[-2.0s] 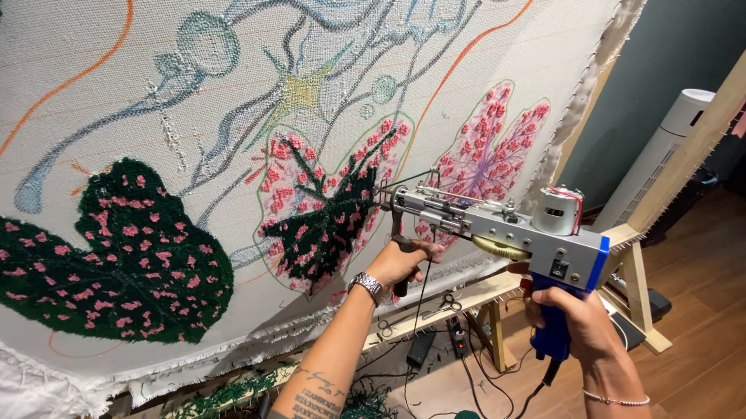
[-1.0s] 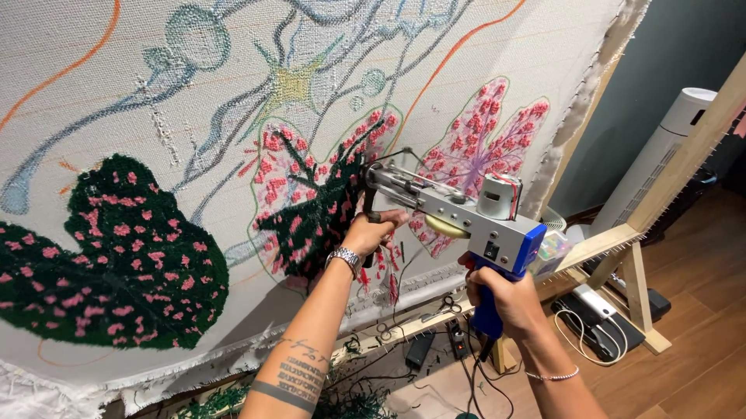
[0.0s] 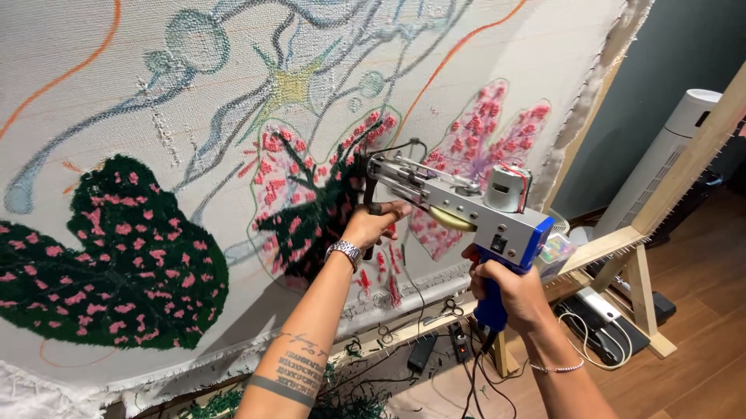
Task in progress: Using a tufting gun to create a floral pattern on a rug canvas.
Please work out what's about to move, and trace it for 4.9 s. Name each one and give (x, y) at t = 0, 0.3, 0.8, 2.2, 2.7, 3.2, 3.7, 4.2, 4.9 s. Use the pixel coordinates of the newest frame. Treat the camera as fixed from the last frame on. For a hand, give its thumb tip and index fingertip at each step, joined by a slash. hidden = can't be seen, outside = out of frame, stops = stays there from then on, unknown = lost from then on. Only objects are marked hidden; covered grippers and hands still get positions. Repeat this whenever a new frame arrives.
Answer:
silver and blue tufting gun: (473, 215) (476, 211) (521, 233) (560, 245) (553, 249) (529, 249) (524, 248) (519, 246) (464, 232)
left hand: (405, 209)/(404, 205) (406, 206)/(405, 200) (430, 235)/(431, 218) (445, 250)/(458, 245) (445, 252)/(456, 255) (436, 259)/(444, 265) (441, 258)/(439, 268) (437, 254)/(438, 260) (409, 224)/(406, 237)
right hand: (479, 267)/(468, 257) (484, 266)/(471, 255) (542, 297)/(528, 283) (588, 314)/(561, 284) (581, 317)/(556, 300) (555, 313)/(532, 297) (548, 310)/(523, 294) (543, 309)/(530, 299) (475, 293)/(461, 280)

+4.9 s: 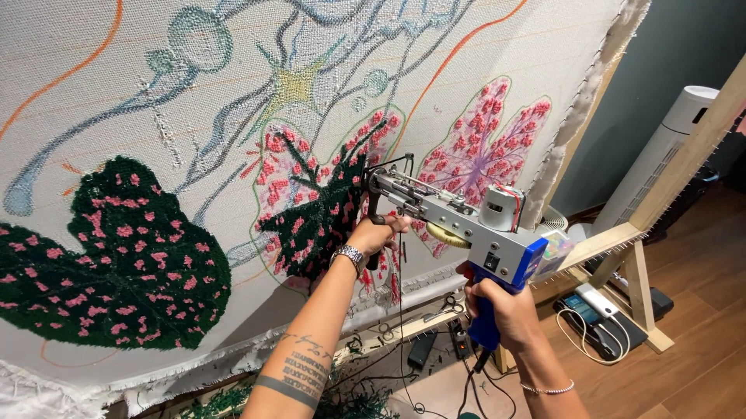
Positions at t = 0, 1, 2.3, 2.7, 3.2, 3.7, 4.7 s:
silver and blue tufting gun: (464, 227) (467, 216) (497, 215) (549, 227) (580, 229) (578, 235) (433, 281)
left hand: (410, 220)/(406, 232) (411, 205)/(410, 202) (412, 210)/(413, 194) (440, 226)/(459, 224) (402, 205)/(417, 212) (382, 199)/(392, 201) (360, 302)/(373, 303)
right hand: (474, 287)/(461, 275) (480, 270)/(469, 259) (514, 273)/(500, 254) (574, 293)/(556, 273) (600, 303)/(579, 255) (601, 312)/(578, 276) (499, 325)/(477, 308)

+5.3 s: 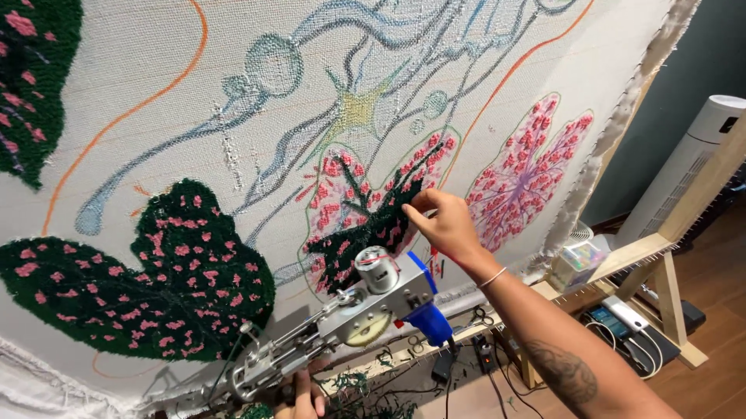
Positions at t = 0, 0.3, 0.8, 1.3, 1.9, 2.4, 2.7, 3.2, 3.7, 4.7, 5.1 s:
silver and blue tufting gun: (356, 318) (326, 321) (330, 322) (333, 323) (381, 275) (483, 286) (491, 285) (507, 288) (557, 293) (605, 263) (602, 260)
left hand: (300, 370)/(298, 354) (271, 377)/(288, 374) unknown
right hand: (406, 208)/(412, 206) (397, 219)/(405, 218) (390, 214)/(398, 213) (370, 199)/(378, 196) (461, 231)/(434, 244) (516, 317)/(500, 317) (529, 316)/(513, 316) (549, 314)/(531, 320) (582, 331)/(573, 328) (622, 311)/(619, 314) (620, 313)/(618, 314)

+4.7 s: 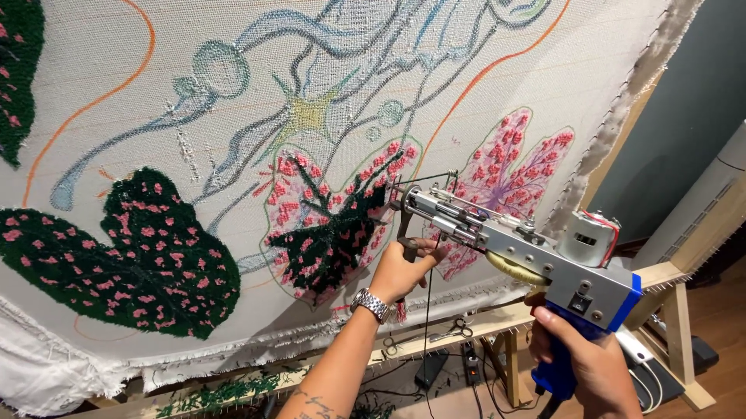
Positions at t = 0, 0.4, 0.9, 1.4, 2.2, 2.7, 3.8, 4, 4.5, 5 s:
silver and blue tufting gun: (534, 261) (533, 258) (503, 239) (475, 231) (482, 215) (519, 230) (529, 244) (526, 240) (545, 257) (548, 258)
left hand: (444, 254)/(436, 251) (444, 256)/(437, 252) (431, 237)/(425, 238) (418, 221)/(412, 219) (416, 208)/(416, 202) (426, 228)/(435, 211) (436, 257)/(437, 261) (433, 256)/(434, 261) (448, 260)/(452, 251) (447, 258)/(456, 253)
right hand: (539, 309)/(540, 313) (539, 311)/(541, 313) (507, 291)/(508, 287) (477, 281)/(480, 282) (484, 262)/(489, 263) (527, 282)/(526, 271) (538, 296)/(539, 290) (537, 294)/(535, 288) (556, 313)/(546, 305) (558, 314)/(555, 308)

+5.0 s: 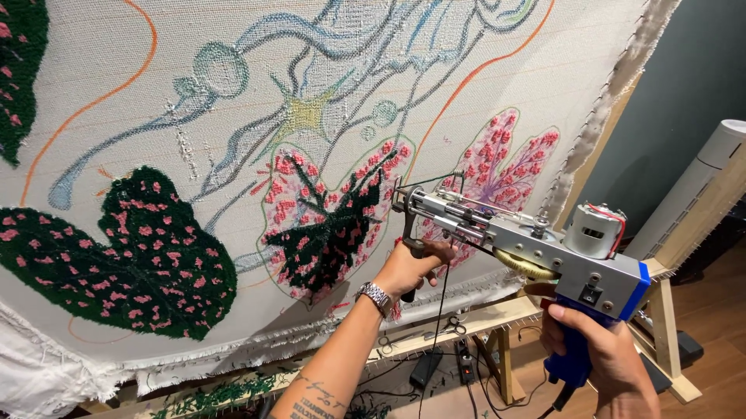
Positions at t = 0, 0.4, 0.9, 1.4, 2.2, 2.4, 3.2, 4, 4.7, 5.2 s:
silver and blue tufting gun: (543, 255) (529, 249) (522, 244) (492, 229) (474, 217) (478, 213) (506, 214) (571, 233) (545, 236) (529, 233)
left hand: (445, 256)/(453, 251) (438, 253)/(445, 252) (441, 251)/(440, 255) (425, 235)/(428, 235) (418, 213)/(421, 212) (419, 210)/(423, 209) (429, 213)/(435, 201) (458, 236)/(469, 235) (448, 245)/(459, 247) (438, 244)/(448, 248)
right hand: (554, 308)/(551, 303) (539, 301)/(534, 299) (532, 298)/(533, 297) (500, 281)/(502, 284) (482, 266)/(477, 264) (484, 264)/(479, 260) (516, 264)/(508, 250) (591, 294)/(570, 278) (564, 294)/(550, 286) (544, 289)/(533, 284)

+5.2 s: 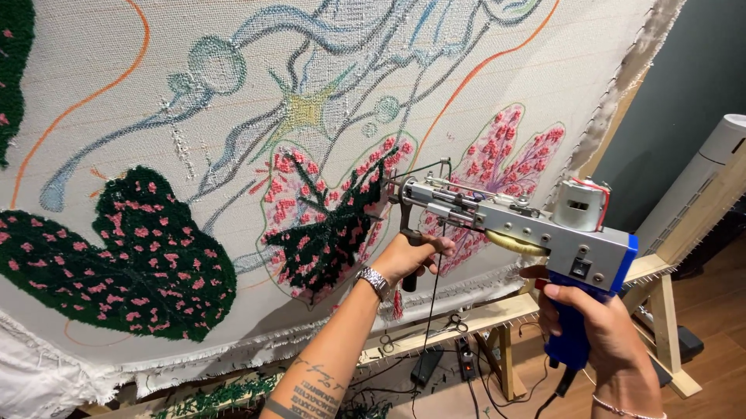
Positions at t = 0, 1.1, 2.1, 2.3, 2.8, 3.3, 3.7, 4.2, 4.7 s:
silver and blue tufting gun: (532, 232) (484, 216) (562, 242) (556, 243) (521, 233) (478, 225) (480, 222) (487, 213) (551, 238)
left hand: (440, 243)/(450, 247) (417, 210)/(426, 206) (449, 240)/(465, 236) (458, 244)/(465, 246) (438, 244)/(445, 244) (422, 214)/(426, 221) (422, 212)/(422, 217) (422, 206)/(429, 207) (452, 236)/(464, 233)
right hand: (549, 288)/(537, 283) (492, 266)/(483, 261) (576, 300)/(563, 288) (575, 300)/(565, 287) (538, 288)/(526, 281) (486, 275)/(480, 270) (486, 271)/(482, 271) (495, 265)/(492, 264) (568, 298)/(564, 291)

